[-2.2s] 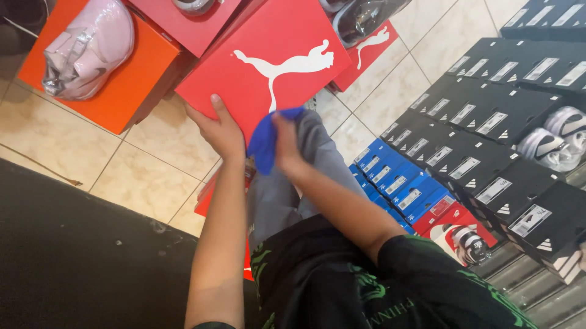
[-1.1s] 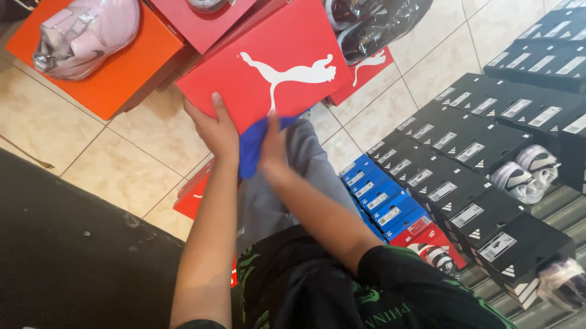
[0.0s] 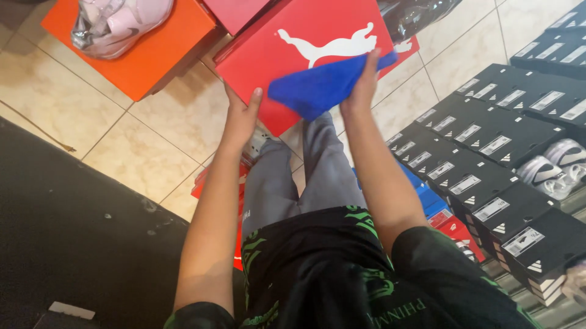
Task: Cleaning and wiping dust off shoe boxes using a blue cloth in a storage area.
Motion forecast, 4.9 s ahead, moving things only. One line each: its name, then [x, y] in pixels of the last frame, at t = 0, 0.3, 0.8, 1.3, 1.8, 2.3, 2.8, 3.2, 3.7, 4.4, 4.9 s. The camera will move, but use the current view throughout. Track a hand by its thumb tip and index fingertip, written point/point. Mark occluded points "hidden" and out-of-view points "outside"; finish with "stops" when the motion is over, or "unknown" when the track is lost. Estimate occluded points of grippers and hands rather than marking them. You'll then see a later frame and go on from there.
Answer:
blue cloth: [320, 86] [261, 130] [336, 72] [268, 117] [320, 60] [236, 83] [227, 92] [230, 95] [234, 115] [217, 43] [201, 58]
red Puma shoe box: [302, 57] [307, 56] [308, 55] [300, 49] [287, 42] [271, 59] [266, 67] [260, 67] [261, 63] [246, 66] [252, 50]
left hand: [258, 87]/[234, 67] [268, 81]/[226, 60] [265, 85]/[225, 66] [254, 80]/[225, 58] [250, 81]/[222, 55] [242, 104]/[216, 80] [221, 90]/[195, 77] [233, 98]/[207, 86] [235, 112]/[208, 98] outside [227, 5]/[237, 25]
right hand: [375, 52]/[359, 45] [290, 104]/[279, 104] [389, 29]/[372, 35] [304, 79]/[306, 88] [285, 71]/[316, 34] [277, 24]/outside [247, 49]/[240, 9] [245, 52]/[239, 11] [247, 54]/[240, 7] [253, 60]/outside [255, 53]/outside

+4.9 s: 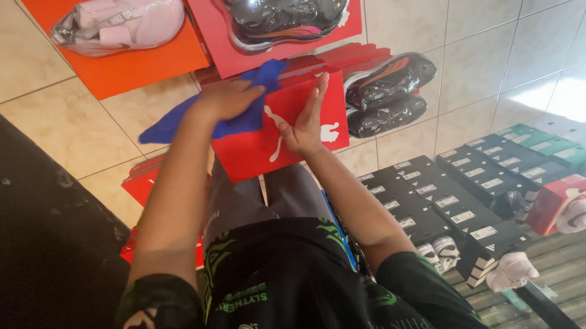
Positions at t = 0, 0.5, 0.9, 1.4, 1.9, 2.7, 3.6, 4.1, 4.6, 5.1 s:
blue cloth: [229, 111] [267, 99] [240, 98] [190, 124] [252, 138] [247, 133] [208, 192] [301, 198] [322, 167] [285, 185]
red Puma shoe box: [279, 123] [283, 127] [281, 126] [282, 132] [277, 133] [266, 136] [291, 166] [305, 199] [298, 148] [300, 155]
left hand: [270, 86]/[265, 91] [307, 74]/[301, 79] [312, 71]/[305, 82] [253, 92]/[237, 92] [301, 148]/[287, 119] [289, 148]/[283, 121] [181, 206]/[190, 180] [298, 226]/[293, 180] [255, 183]/[241, 167] [247, 196]/[244, 177]
right hand: [279, 124]/[317, 86] [293, 122]/[323, 88] [288, 122]/[319, 88] [294, 121]/[320, 83] [330, 115]/[334, 75] [364, 100]/[354, 79] [411, 166]/[378, 139] [322, 230]/[313, 191] [327, 184]/[321, 163] [304, 192]/[285, 184]

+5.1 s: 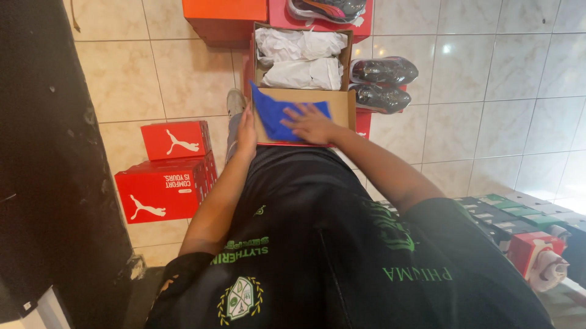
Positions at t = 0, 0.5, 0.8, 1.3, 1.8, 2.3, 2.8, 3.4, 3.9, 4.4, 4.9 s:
blue cloth: [282, 117] [268, 107] [275, 110] [299, 104] [315, 99] [323, 102] [288, 109] [291, 124] [268, 123] [280, 120] [302, 117]
right hand: [296, 129]/[282, 117] [278, 132]/[273, 114] [275, 123]/[269, 101] [289, 118]/[289, 95] [301, 119]/[306, 97] [309, 116]/[325, 98] [285, 128]/[285, 104] [298, 143]/[285, 131] [269, 142]/[257, 123] [278, 146]/[273, 121] [313, 122]/[309, 103]

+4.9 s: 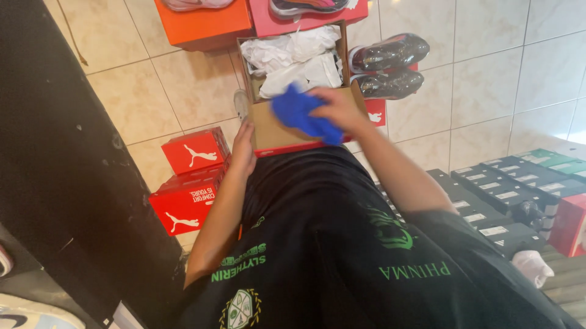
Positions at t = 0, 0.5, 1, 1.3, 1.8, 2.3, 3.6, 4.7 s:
blue cloth: [304, 113] [363, 105] [359, 100] [344, 130] [270, 184] [214, 187] [207, 192] [277, 201]
red Puma shoe box: [299, 89] [302, 68] [311, 62] [286, 93] [228, 169] [189, 179] [185, 190] [189, 176]
left hand: [253, 116]/[250, 110] [259, 81]/[263, 82] [265, 84]/[265, 81] [231, 111]/[231, 104] [178, 190]/[174, 185] [145, 185]/[149, 187] [156, 193]/[149, 192] [227, 179]/[231, 179]
right hand: [316, 116]/[309, 96] [370, 74]/[357, 74] [352, 81]/[358, 78] [326, 110]/[328, 109] [247, 174]/[254, 166] [203, 178]/[208, 175] [196, 181]/[205, 172] [274, 196]/[275, 192]

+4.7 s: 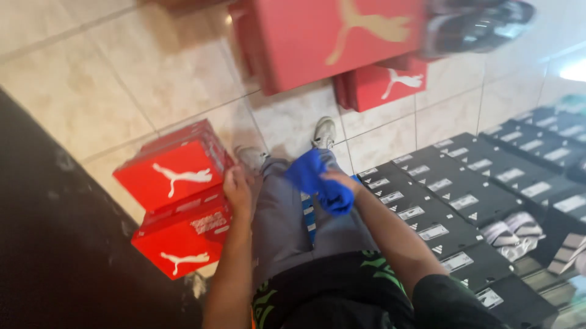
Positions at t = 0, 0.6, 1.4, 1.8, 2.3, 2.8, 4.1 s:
blue cloth: [320, 183] [397, 117] [379, 110] [388, 144] [419, 123] [377, 35] outside
red Puma shoe box: [389, 80] [389, 80] [380, 83] [388, 115] [403, 70] outside outside
left hand: [237, 169]/[241, 167] [325, 118]/[319, 116] [333, 97]/[322, 95] [332, 132]/[320, 127] [302, 80]/[281, 70] outside [272, 44]/[269, 34]
right hand: [316, 177]/[312, 171] [392, 112]/[392, 107] [378, 104]/[380, 99] [390, 140]/[388, 131] [418, 108]/[420, 85] [378, 11]/outside [307, 38]/outside

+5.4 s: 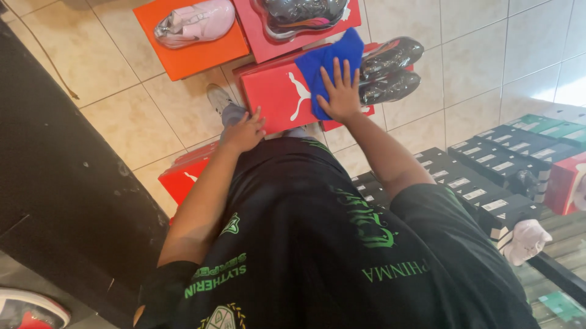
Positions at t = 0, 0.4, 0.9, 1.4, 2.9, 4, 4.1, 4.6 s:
blue cloth: [330, 71] [297, 88] [269, 95] [251, 84] [335, 67] [351, 61] [342, 59] [336, 73]
left hand: [263, 132]/[265, 121] [263, 134]/[267, 122] [261, 134]/[264, 127] [245, 130]/[243, 109] [258, 124]/[257, 106] [280, 126]/[278, 106] stops
right hand: [314, 97]/[318, 68] [300, 119]/[290, 96] [275, 124]/[262, 103] [255, 112]/[244, 89] [315, 97]/[317, 70] [332, 93]/[335, 66] [328, 82]/[333, 54] [327, 106]/[320, 82]

